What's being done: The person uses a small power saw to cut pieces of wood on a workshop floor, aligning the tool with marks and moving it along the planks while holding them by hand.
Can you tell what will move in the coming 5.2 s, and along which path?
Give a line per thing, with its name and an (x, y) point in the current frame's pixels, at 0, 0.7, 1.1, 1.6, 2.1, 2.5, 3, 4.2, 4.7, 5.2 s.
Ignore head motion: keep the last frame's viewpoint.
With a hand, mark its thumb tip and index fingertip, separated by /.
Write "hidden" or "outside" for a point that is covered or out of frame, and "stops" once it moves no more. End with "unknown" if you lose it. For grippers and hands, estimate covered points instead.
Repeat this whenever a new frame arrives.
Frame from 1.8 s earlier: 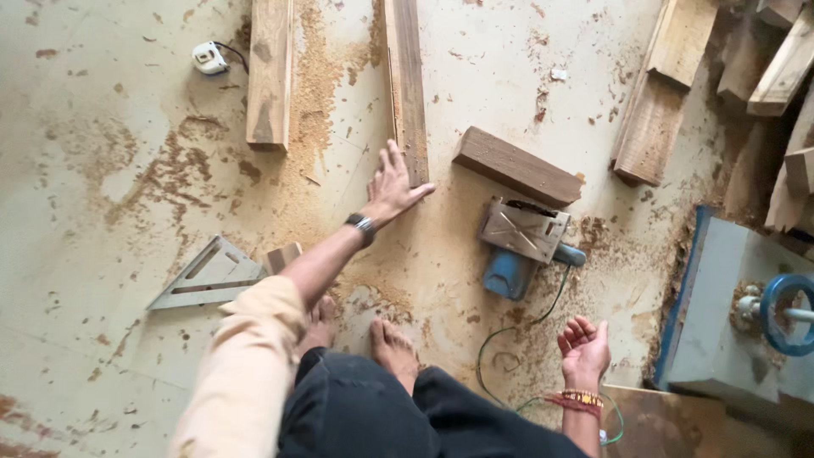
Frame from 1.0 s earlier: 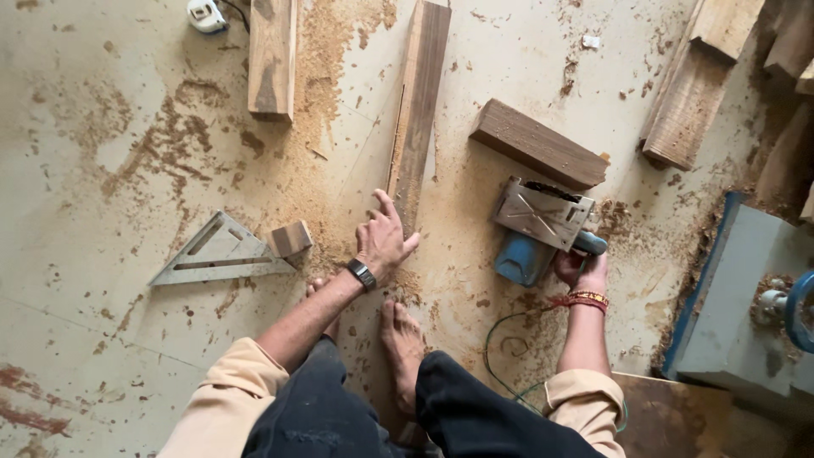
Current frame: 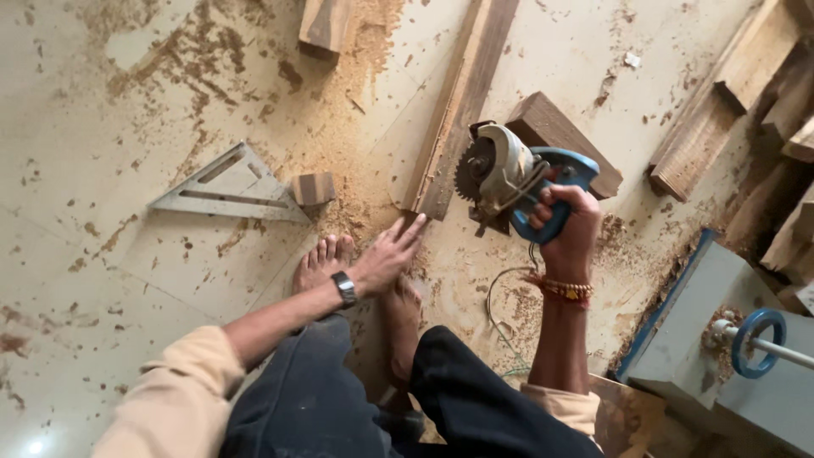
blue handheld circular saw: (519, 181) (476, 199) (469, 214) (467, 214) (478, 171) (476, 167) (477, 146) (485, 115) (485, 105) (486, 95)
left hand: (403, 255)/(421, 229) (361, 255)/(371, 239) (361, 251)/(369, 239) (361, 249)/(369, 234) (365, 252)/(372, 239) (402, 237)/(398, 230) (444, 213)/(423, 191) (445, 221)/(422, 175) stops
right hand: (559, 182)/(553, 170) (532, 185)/(499, 191) (509, 202)/(487, 208) (506, 206)/(486, 211) (512, 165)/(495, 173) (503, 171)/(489, 177) (514, 141)/(491, 157) (522, 106)/(504, 129) (524, 92)/(506, 117) (526, 81)/(508, 107)

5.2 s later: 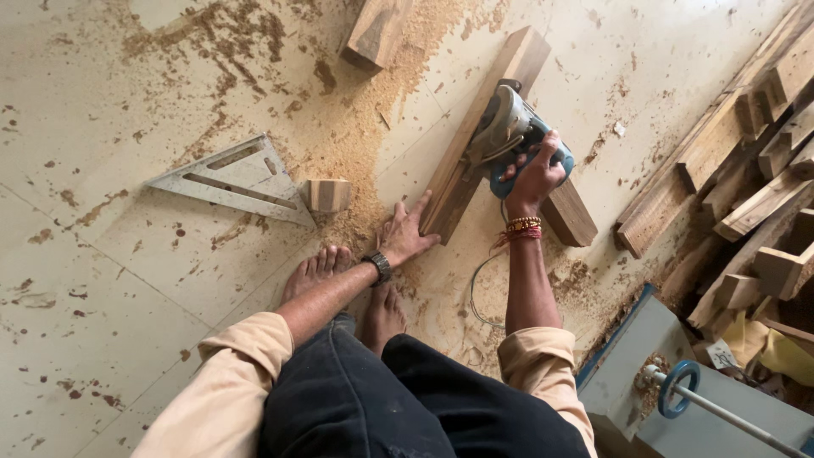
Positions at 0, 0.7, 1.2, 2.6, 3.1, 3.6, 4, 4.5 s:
blue handheld circular saw: (514, 135) (520, 141) (521, 132) (536, 103) (560, 64) (596, 118) (562, 134) (549, 132)
long two-tone wooden plank: (483, 132) (484, 141) (484, 134) (486, 131) (495, 126) (503, 127) (498, 128) (496, 129)
left hand: (439, 241)/(425, 187) (441, 238)/(404, 200) (440, 239)/(406, 206) (442, 234)/(411, 206) (443, 236)/(412, 207) stops
right hand: (556, 132)/(532, 150) (556, 130)/(533, 150) (559, 129)/(536, 147) (576, 96)/(552, 118) (606, 46)/(579, 68) (671, 126)/(622, 135) (639, 126)/(590, 141) (621, 101)/(584, 128)

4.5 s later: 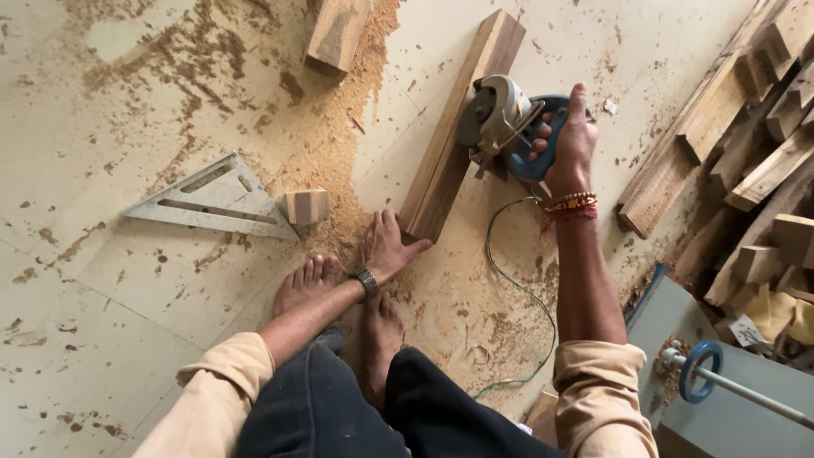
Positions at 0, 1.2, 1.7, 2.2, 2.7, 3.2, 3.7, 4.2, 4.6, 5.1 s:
blue handheld circular saw: (515, 125) (495, 131) (478, 136) (472, 137) (478, 133) (479, 133) (485, 126) (489, 119) (489, 114) (491, 106)
right hand: (585, 86)/(551, 118) (548, 104)/(529, 129) (525, 130)/(504, 149) (517, 133)/(498, 150) (522, 131)/(503, 150) (523, 127)/(503, 147) (527, 118)/(508, 138) (530, 112)/(511, 133) (531, 109)/(510, 129) (535, 100)/(515, 121)

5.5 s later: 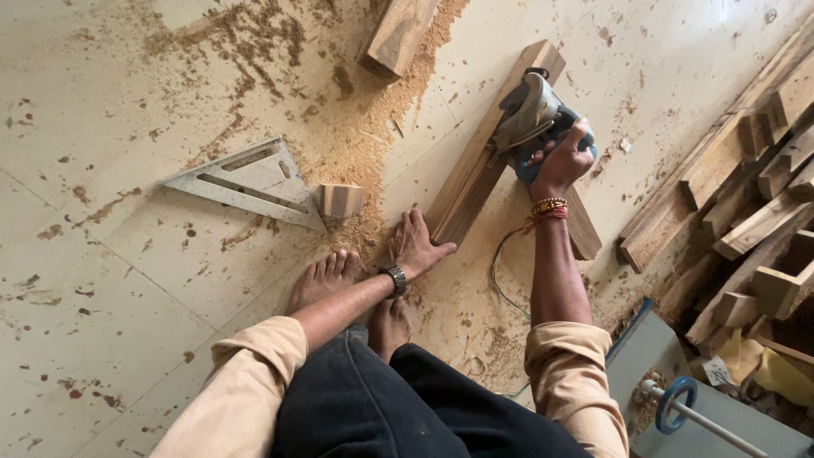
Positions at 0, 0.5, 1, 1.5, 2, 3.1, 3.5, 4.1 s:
blue handheld circular saw: (539, 121) (560, 93) (599, 145) (582, 207) (570, 211) (570, 211) (571, 211) (565, 199)
long two-tone wooden plank: (491, 142) (490, 145) (501, 141) (499, 145) (495, 141) (468, 141) (483, 143) (446, 119)
left hand: (454, 247)/(422, 212) (456, 248)/(420, 212) (457, 250)/(420, 214) (447, 248)/(415, 214) (430, 233)/(422, 194) (459, 162)/(439, 143) (481, 168)/(461, 148) (475, 172)/(474, 148)
right hand: (585, 120)/(561, 137) (611, 84)/(583, 105) (667, 162)/(630, 166) (637, 238)/(611, 231) (616, 246)/(594, 236) (618, 247)/(595, 236) (618, 246)/(598, 236) (609, 237)/(589, 231)

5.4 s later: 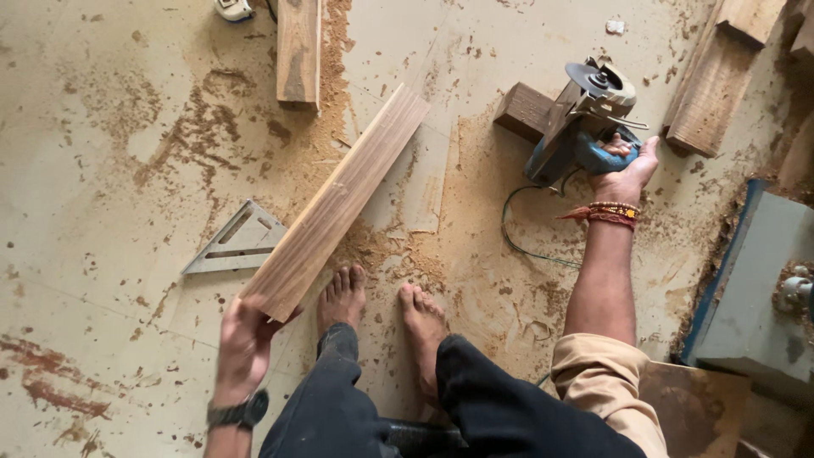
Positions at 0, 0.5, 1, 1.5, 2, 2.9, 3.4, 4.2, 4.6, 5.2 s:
blue handheld circular saw: (582, 122) (586, 121) (585, 126) (586, 121) (588, 124) (585, 123) (589, 123) (508, 158) (448, 213) (452, 213)
long two-tone wooden plank: (338, 204) (390, 219) (385, 216) (372, 186) (383, 194) (457, 152) (446, 151) (433, 156) stops
left hand: (257, 300)/(268, 280) (319, 313)/(308, 278) (335, 314)/(303, 284) (322, 273)/(313, 261) (355, 292)/(335, 269) (446, 254)/(411, 231) (434, 265)/(416, 249) (441, 293)/(450, 262) (446, 292)/(460, 269) (454, 306)/(448, 301)
right hand: (662, 133)/(623, 135) (663, 138)/(632, 142) (662, 136)/(626, 137) (672, 128)/(631, 130) (666, 128)/(633, 134) (665, 137)/(629, 139) (669, 135)/(635, 141) (580, 132)/(545, 156) (482, 199)/(468, 210) (478, 207)/(467, 222)

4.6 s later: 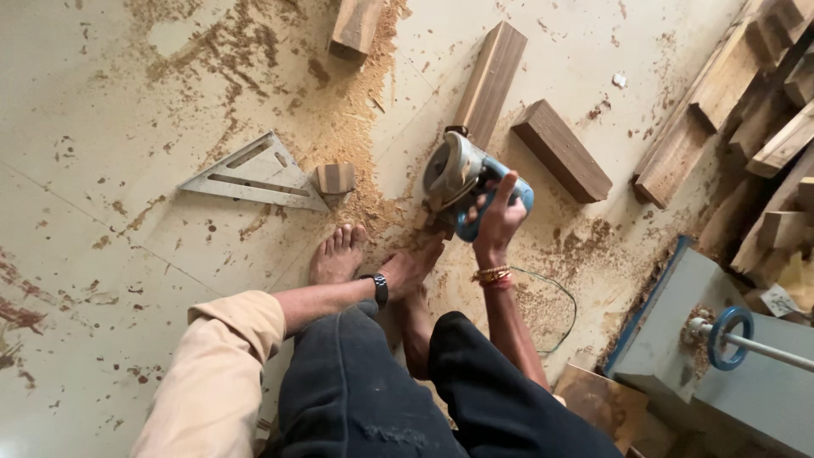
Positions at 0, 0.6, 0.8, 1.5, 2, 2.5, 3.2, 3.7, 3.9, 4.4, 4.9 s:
blue handheld circular saw: (471, 183) (468, 186) (468, 188) (466, 194) stops
long two-tone wooden plank: (471, 125) (465, 127) (464, 127) (459, 131) (460, 129) (459, 132) stops
left hand: (417, 267)/(436, 248) (415, 284)/(409, 279) (416, 280)/(409, 276) (421, 275)/(422, 266) (422, 280)/(420, 272) (425, 274)/(422, 270) (429, 277)/(424, 275) (429, 279)/(437, 264) (424, 282)/(424, 280) (428, 274)/(428, 266) (432, 280)/(431, 282)
right hand: (513, 176)/(488, 186) (498, 185)/(479, 199) (494, 188)/(478, 201) (497, 197)/(478, 208) (498, 199)/(480, 209) (500, 203)/(482, 214) (496, 205)/(477, 217) (496, 207)/(479, 219) (496, 206)/(478, 218) (496, 202)/(478, 215) (499, 197)/(481, 209)

